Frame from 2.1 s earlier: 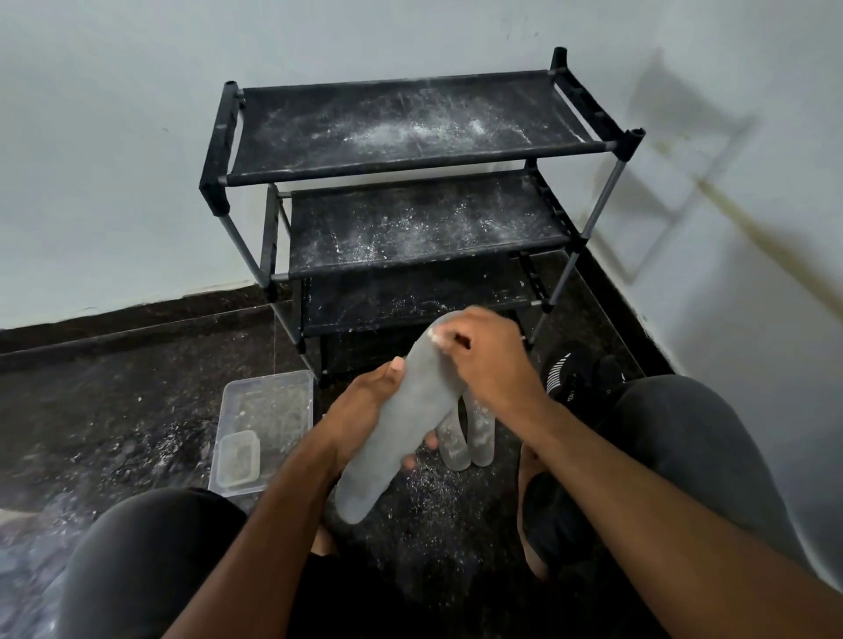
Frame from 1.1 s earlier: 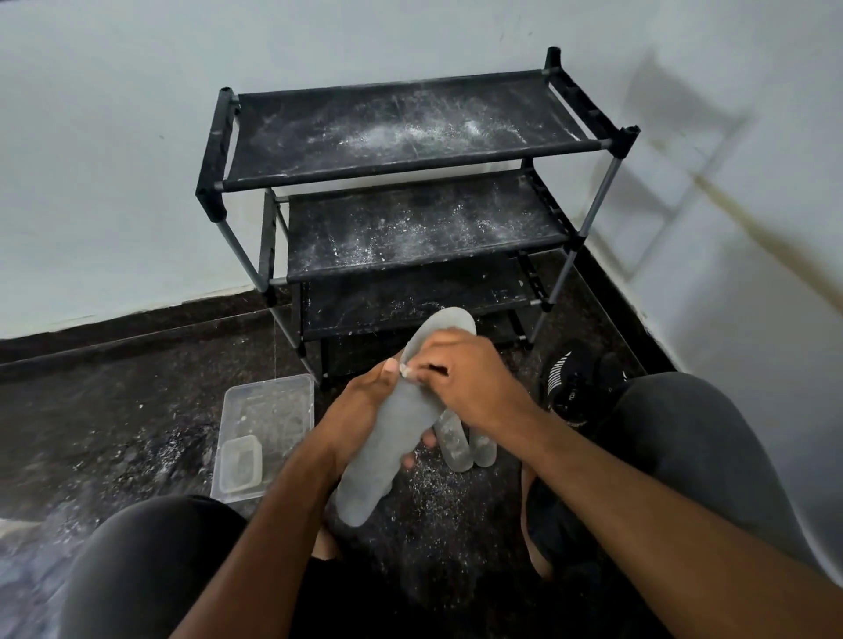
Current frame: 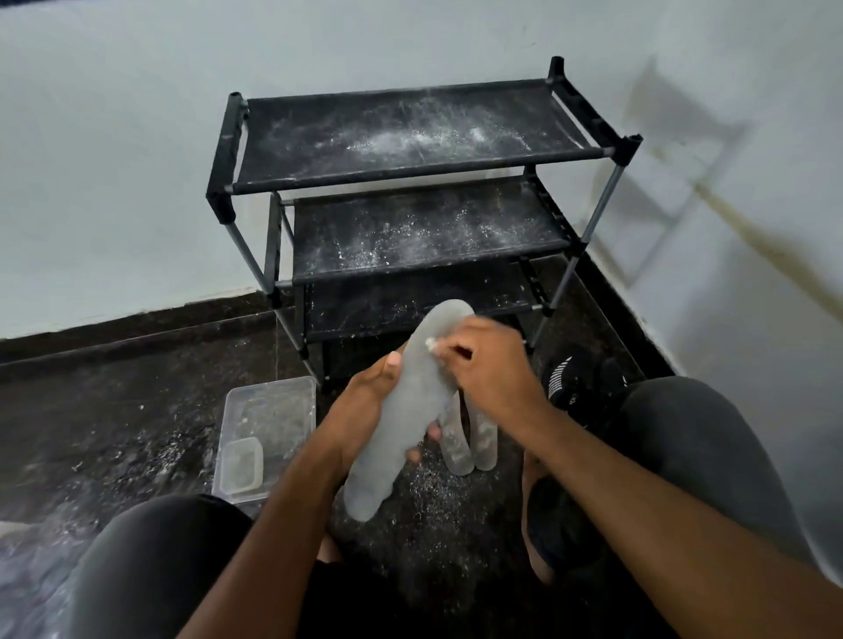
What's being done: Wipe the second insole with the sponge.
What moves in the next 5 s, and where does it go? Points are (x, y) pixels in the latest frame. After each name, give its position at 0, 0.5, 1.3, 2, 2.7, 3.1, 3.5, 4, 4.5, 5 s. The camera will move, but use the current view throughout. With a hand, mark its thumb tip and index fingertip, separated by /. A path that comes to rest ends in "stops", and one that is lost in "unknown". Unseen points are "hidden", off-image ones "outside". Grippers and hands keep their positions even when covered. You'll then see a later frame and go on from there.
smooth grey insole with rounded toe: (407, 410) (409, 410) (417, 413) (411, 417) (411, 417) (414, 417) (411, 408) (403, 399) (406, 400) (415, 394)
small whitish sponge piece: (432, 344) (453, 326) (476, 318) (411, 358) (417, 362) (441, 340) (450, 339) (415, 387) (432, 351) (430, 343)
left hand: (405, 350)/(428, 358) (401, 351)/(430, 353) (409, 354)/(445, 365) (408, 360)/(434, 377) (416, 360)/(439, 375) (414, 360)/(445, 361) (408, 350)/(434, 353) (399, 342)/(423, 361) (391, 350)/(436, 381) (404, 362)/(446, 387)
right hand: (435, 345)/(436, 348) (459, 327)/(459, 323) (489, 324)/(478, 320) (429, 368)/(419, 369) (437, 372)/(425, 368) (449, 342)/(445, 338) (454, 340)/(453, 339) (419, 389)/(418, 386) (431, 352)/(432, 348) (433, 342)/(434, 343)

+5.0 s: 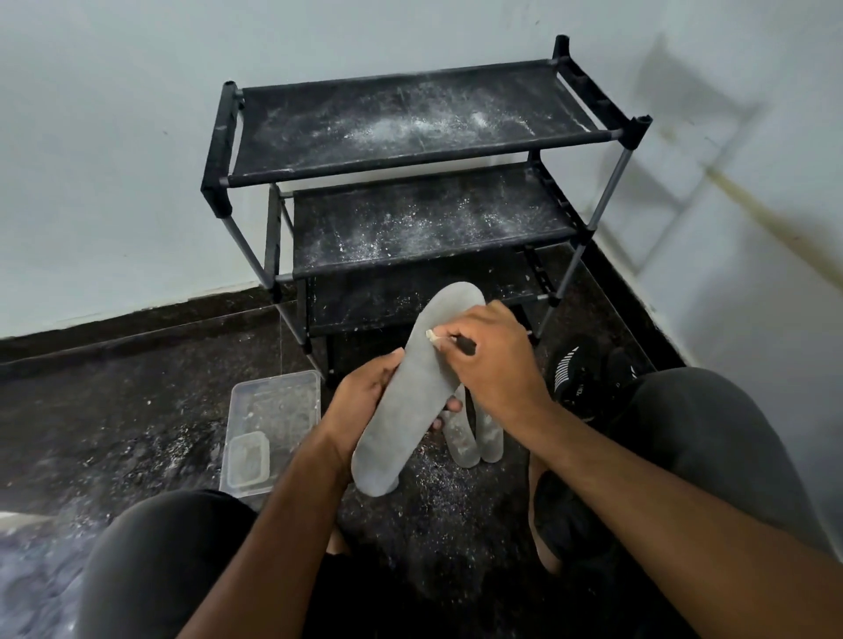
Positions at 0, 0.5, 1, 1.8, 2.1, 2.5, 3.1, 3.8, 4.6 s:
smooth grey insole with rounded toe: (418, 389) (414, 366) (409, 349) (414, 336) (411, 338) (403, 336) (395, 337) (406, 344) (420, 344)
small whitish sponge piece: (432, 336) (393, 378) (362, 423) (367, 406) (378, 407) (382, 417) (391, 395) (406, 376) (413, 355)
left hand: (406, 356)/(448, 381) (401, 353)/(435, 364) (392, 347)/(425, 358) (391, 344)/(429, 352) (391, 339)/(427, 343) (380, 337)/(420, 343) (374, 338)/(407, 338) (386, 344)/(424, 348) (398, 344)/(435, 349)
right hand: (436, 335)/(436, 335) (397, 379)/(395, 371) (368, 423)/(365, 417) (370, 402)/(365, 399) (379, 407)/(376, 403) (379, 417)/(374, 414) (390, 400)/(389, 396) (405, 377)/(408, 374) (414, 357)/(416, 354)

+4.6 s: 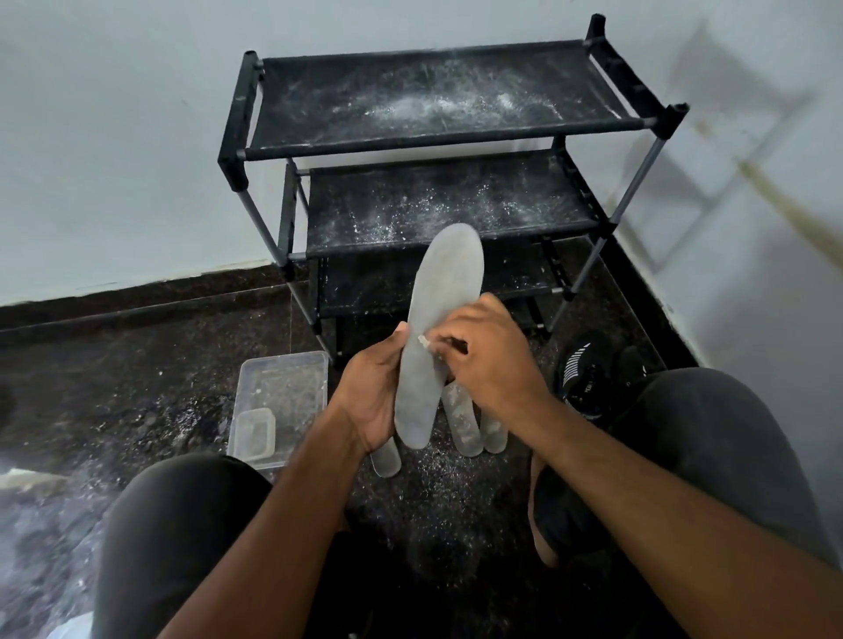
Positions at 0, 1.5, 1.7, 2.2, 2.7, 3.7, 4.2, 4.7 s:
smooth grey insole with rounded toe: (432, 331) (433, 344) (437, 344) (433, 346) (433, 356) (451, 382) (440, 368) (427, 360)
small whitish sponge piece: (424, 341) (430, 334) (466, 311) (447, 328) (425, 342) (482, 294) (500, 292) (444, 338)
left hand: (409, 330)/(446, 337) (419, 336)/(449, 346) (417, 333)/(452, 343) (409, 336)/(447, 338) (414, 331)/(448, 344) (446, 340)/(477, 320) (426, 329)/(456, 307) (420, 328)/(448, 308)
right hand: (425, 343)/(428, 340) (432, 337)/(433, 333) (469, 311)/(466, 310) (447, 327)/(448, 319) (432, 345)/(428, 339) (489, 294)/(486, 291) (500, 292)/(501, 288) (444, 338)/(445, 338)

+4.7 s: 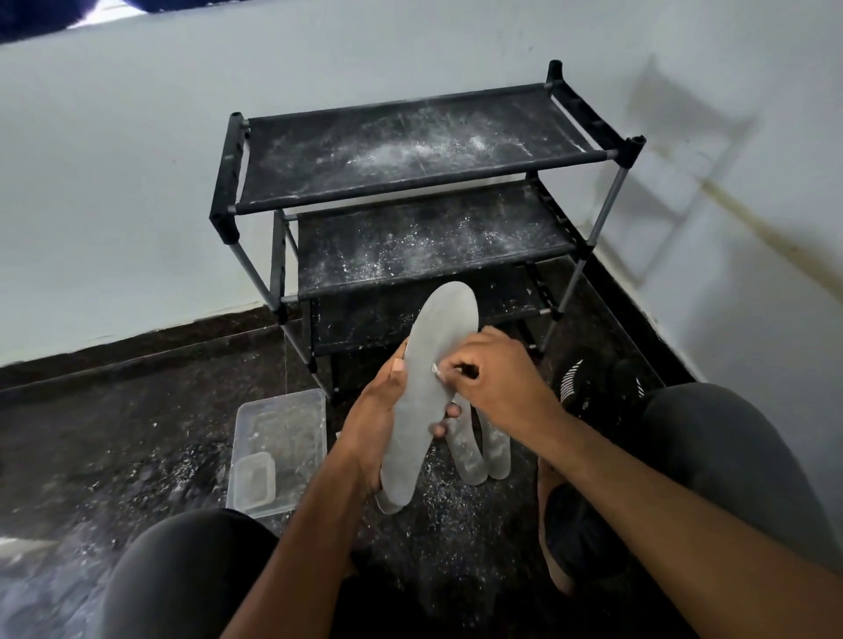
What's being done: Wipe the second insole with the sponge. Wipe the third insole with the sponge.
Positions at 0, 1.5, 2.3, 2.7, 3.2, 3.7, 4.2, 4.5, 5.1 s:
smooth grey insole with rounded toe: (423, 393) (444, 458) (415, 463) (422, 468) stops
powdery grey insole with blunt toe: (462, 440) (462, 440) (462, 440) (432, 365) (425, 358) (417, 345) (404, 311) (414, 360) (425, 503)
small whitish sponge piece: (437, 370) (448, 446) (453, 432) (478, 427) hidden hidden hidden (464, 371) (475, 411)
left hand: (414, 362)/(439, 340) (403, 471)/(408, 465) (426, 458)/(431, 455) (444, 444)/(451, 437) (430, 438)/(440, 432) (421, 419)/(426, 414) (418, 381)/(435, 380) (408, 358)/(423, 369) (380, 384)/(439, 393)
right hand: (438, 370)/(439, 370) (442, 440)/(451, 442) (452, 431)/(454, 436) (474, 425)/(483, 427) (466, 433)/(478, 435) (464, 416)/(467, 417) (472, 392)/(474, 394) (457, 364)/(458, 368) (457, 395)/(463, 406)

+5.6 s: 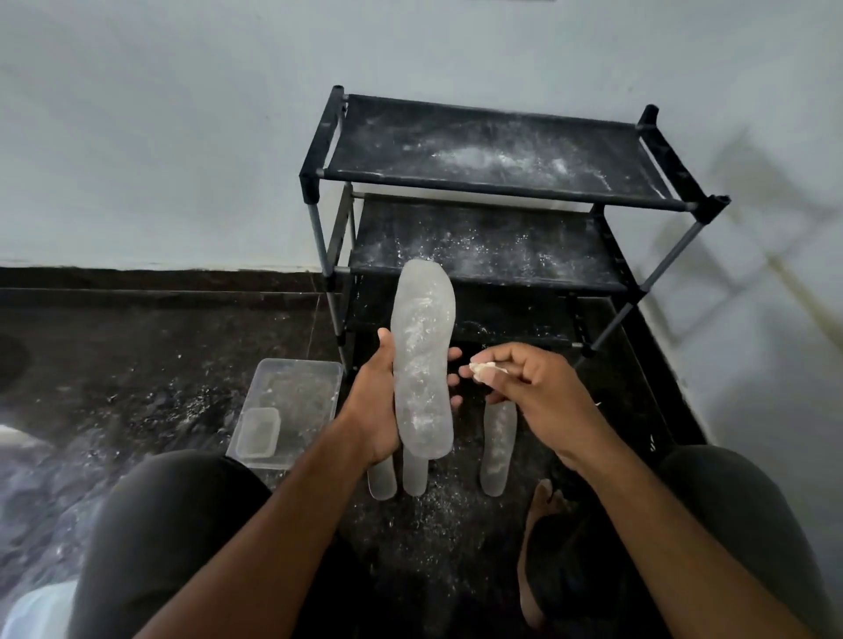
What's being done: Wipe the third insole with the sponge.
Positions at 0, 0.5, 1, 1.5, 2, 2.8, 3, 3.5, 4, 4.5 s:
powdery grey insole with blunt toe: (421, 358) (429, 358) (435, 353) (431, 351) (435, 351) (435, 347) (426, 348) (422, 346) (433, 360) (446, 362)
small whitish sponge piece: (481, 369) (450, 389) (417, 404) (430, 440) (440, 418) (433, 386) (416, 434) (428, 453) (441, 389) (421, 395)
left hand: (386, 330)/(445, 343) (392, 334)/(450, 353) (400, 333)/(462, 361) (392, 330)/(453, 350) (396, 330)/(457, 351) (394, 330)/(450, 349) (388, 329)/(453, 345) (386, 326)/(451, 341) (405, 332)/(460, 356) (417, 339)/(468, 362)
right hand: (485, 368)/(475, 361) (452, 385)/(443, 375) (417, 402)/(418, 397) (424, 436)/(425, 440) (441, 418)/(434, 413) (438, 391)/(434, 369) (421, 437)/(417, 438) (432, 447)/(437, 458) (442, 395)/(439, 397) (425, 406)/(421, 411)

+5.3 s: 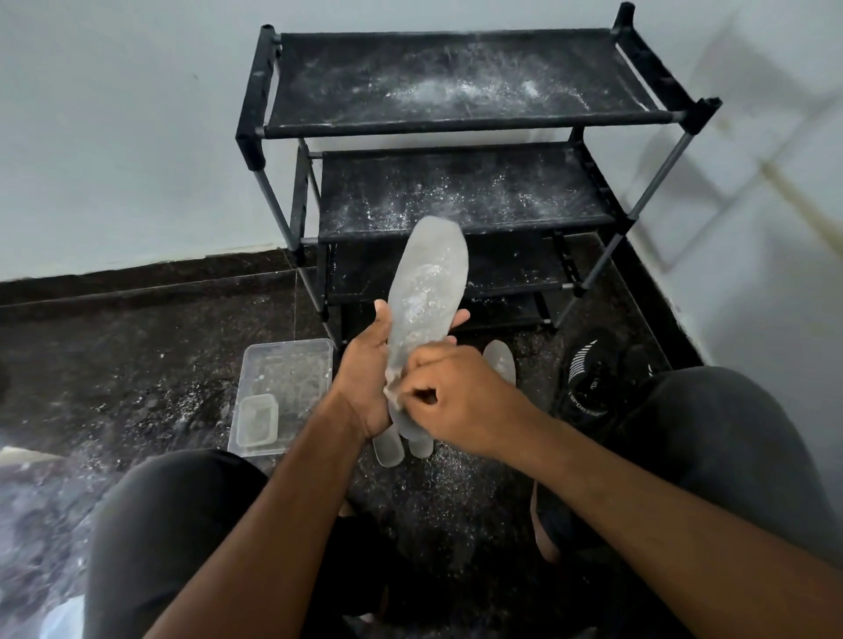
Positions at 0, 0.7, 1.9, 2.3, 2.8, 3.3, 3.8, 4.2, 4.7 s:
powdery grey insole with blunt toe: (423, 327) (423, 330) (422, 332) (422, 330) (415, 318) (409, 314) (407, 315) (419, 323) (427, 349)
small whitish sponge piece: (394, 391) (428, 342) (420, 373) (427, 364) (421, 357) (415, 374) (419, 390) (415, 359) (434, 333)
left hand: (386, 301)/(454, 317) (401, 305)/(444, 322) (396, 310)/(441, 322) (393, 305)/(439, 320) (392, 299)/(436, 314) (374, 295)/(430, 309) (375, 298)/(430, 309) (387, 302)/(439, 316) (408, 313)/(445, 330)
right hand: (398, 391)/(397, 400) (427, 355)/(424, 349) (417, 369)/(415, 366) (424, 365)/(429, 364) (419, 367)/(423, 369) (418, 378)/(413, 372) (416, 403)/(416, 400) (416, 369)/(414, 369) (436, 350)/(431, 346)

